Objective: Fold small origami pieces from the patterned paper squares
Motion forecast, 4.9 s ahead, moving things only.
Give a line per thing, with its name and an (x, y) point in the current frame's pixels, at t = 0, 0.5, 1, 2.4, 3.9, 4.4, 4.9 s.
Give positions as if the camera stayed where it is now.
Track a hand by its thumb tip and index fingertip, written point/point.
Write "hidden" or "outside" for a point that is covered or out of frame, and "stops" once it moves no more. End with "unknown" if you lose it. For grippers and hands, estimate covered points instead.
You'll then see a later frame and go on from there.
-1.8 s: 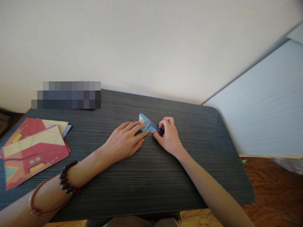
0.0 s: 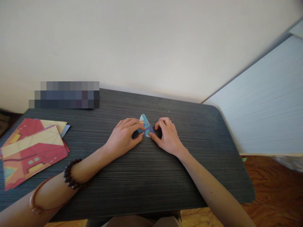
blue patterned origami paper: (146, 127) (146, 127) (146, 127) (144, 135) (145, 140) stops
left hand: (142, 133)/(145, 130) (140, 132)/(144, 129) (139, 131)/(143, 128) (142, 136)/(143, 128) (144, 137)/(141, 136) (141, 137)/(145, 134) (138, 136)/(144, 134)
right hand: (151, 134)/(156, 130) (151, 134)/(156, 130) (152, 134)/(154, 128) (151, 136)/(149, 130) (149, 139)/(151, 135) stops

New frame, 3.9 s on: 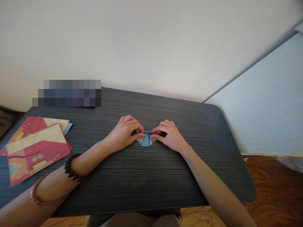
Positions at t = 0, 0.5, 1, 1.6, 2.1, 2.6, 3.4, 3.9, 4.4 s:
left hand: (145, 135)/(142, 135) (142, 136)/(146, 132) (140, 135)/(145, 133) (132, 139)/(143, 138) (133, 144)/(142, 137) (133, 144)/(142, 137) (133, 144)/(142, 137) (141, 135)/(141, 135) (138, 134)/(141, 132)
right hand: (151, 137)/(152, 134) (153, 134)/(153, 132) (156, 136)/(152, 132) (160, 138)/(151, 135) (156, 139)/(153, 135) (150, 134)/(152, 133) (161, 134)/(159, 132) (152, 134)/(155, 131) (152, 134)/(155, 131)

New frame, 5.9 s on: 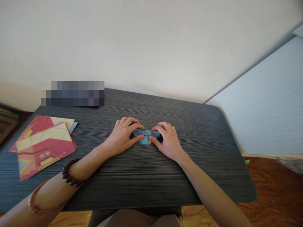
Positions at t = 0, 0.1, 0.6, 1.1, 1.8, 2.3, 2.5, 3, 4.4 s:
blue patterned origami paper: (146, 136) (146, 136) (147, 137) (147, 130) (146, 129) stops
left hand: (142, 136)/(144, 129) (142, 136)/(144, 129) (143, 136)/(146, 130) (139, 133)/(143, 132) (138, 134)/(142, 133) (138, 131)/(136, 131) (139, 131)/(135, 130) (138, 129)/(135, 127) (137, 128)/(135, 127)
right hand: (150, 137)/(152, 133) (151, 137)/(151, 133) (152, 137)/(153, 135) (155, 135)/(152, 134) (156, 136)/(153, 134) (157, 131)/(157, 132) (157, 130)/(157, 132) (156, 130)/(159, 131) (142, 130)/(147, 121)

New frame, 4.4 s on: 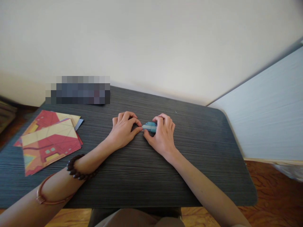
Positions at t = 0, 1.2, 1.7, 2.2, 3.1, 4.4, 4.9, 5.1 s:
left hand: (142, 128)/(140, 126) (141, 128)/(139, 127) (141, 127)/(139, 127) (141, 126)/(142, 125) (151, 124)/(155, 115) (150, 129)/(153, 128) (151, 131)/(154, 131) (151, 132)/(155, 131)
right hand: (147, 130)/(153, 121) (160, 132)/(164, 123) (165, 132)/(165, 123) (166, 130)/(164, 123) (158, 126)/(158, 124) (158, 129)/(160, 127) stops

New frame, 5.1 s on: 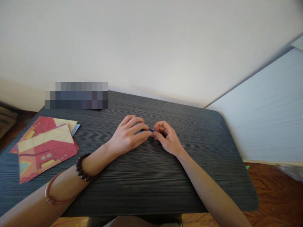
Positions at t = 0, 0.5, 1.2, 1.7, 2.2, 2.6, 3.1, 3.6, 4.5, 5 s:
blue patterned origami paper: (148, 131) (143, 133) (137, 138) (137, 138) (139, 135) (139, 134) (139, 134) (149, 127) (151, 132) (153, 132)
left hand: (147, 136)/(151, 135) (147, 132)/(149, 132) (149, 134)/(149, 137) (149, 135)/(150, 138) (149, 135)/(151, 137) (149, 136)/(149, 138) (149, 135)/(149, 137) (146, 132)/(145, 128) (146, 133)/(146, 130) (145, 131)/(142, 128)
right hand: (154, 133)/(155, 130) (153, 134)/(153, 132) (154, 138)/(151, 136) (154, 139)/(153, 134) (154, 137)/(153, 142) (153, 140)/(152, 142) (152, 139)/(151, 143) (154, 133)/(154, 128) (152, 135)/(152, 133) (152, 136)/(152, 133)

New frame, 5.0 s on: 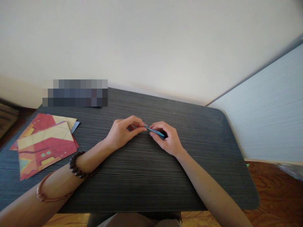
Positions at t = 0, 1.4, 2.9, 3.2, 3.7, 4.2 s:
blue patterned origami paper: (153, 131) (153, 129) (156, 127) (155, 128) (153, 122) (151, 124)
left hand: (145, 129)/(142, 126) (146, 127)/(144, 124) (140, 130)/(146, 128) (139, 130)/(145, 128) (138, 123)/(140, 121) (139, 119)/(137, 113)
right hand: (152, 135)/(152, 131) (153, 132)/(151, 130) (154, 131)/(155, 121) (155, 131)/(154, 120) (162, 124)/(163, 122) (164, 123)/(160, 122)

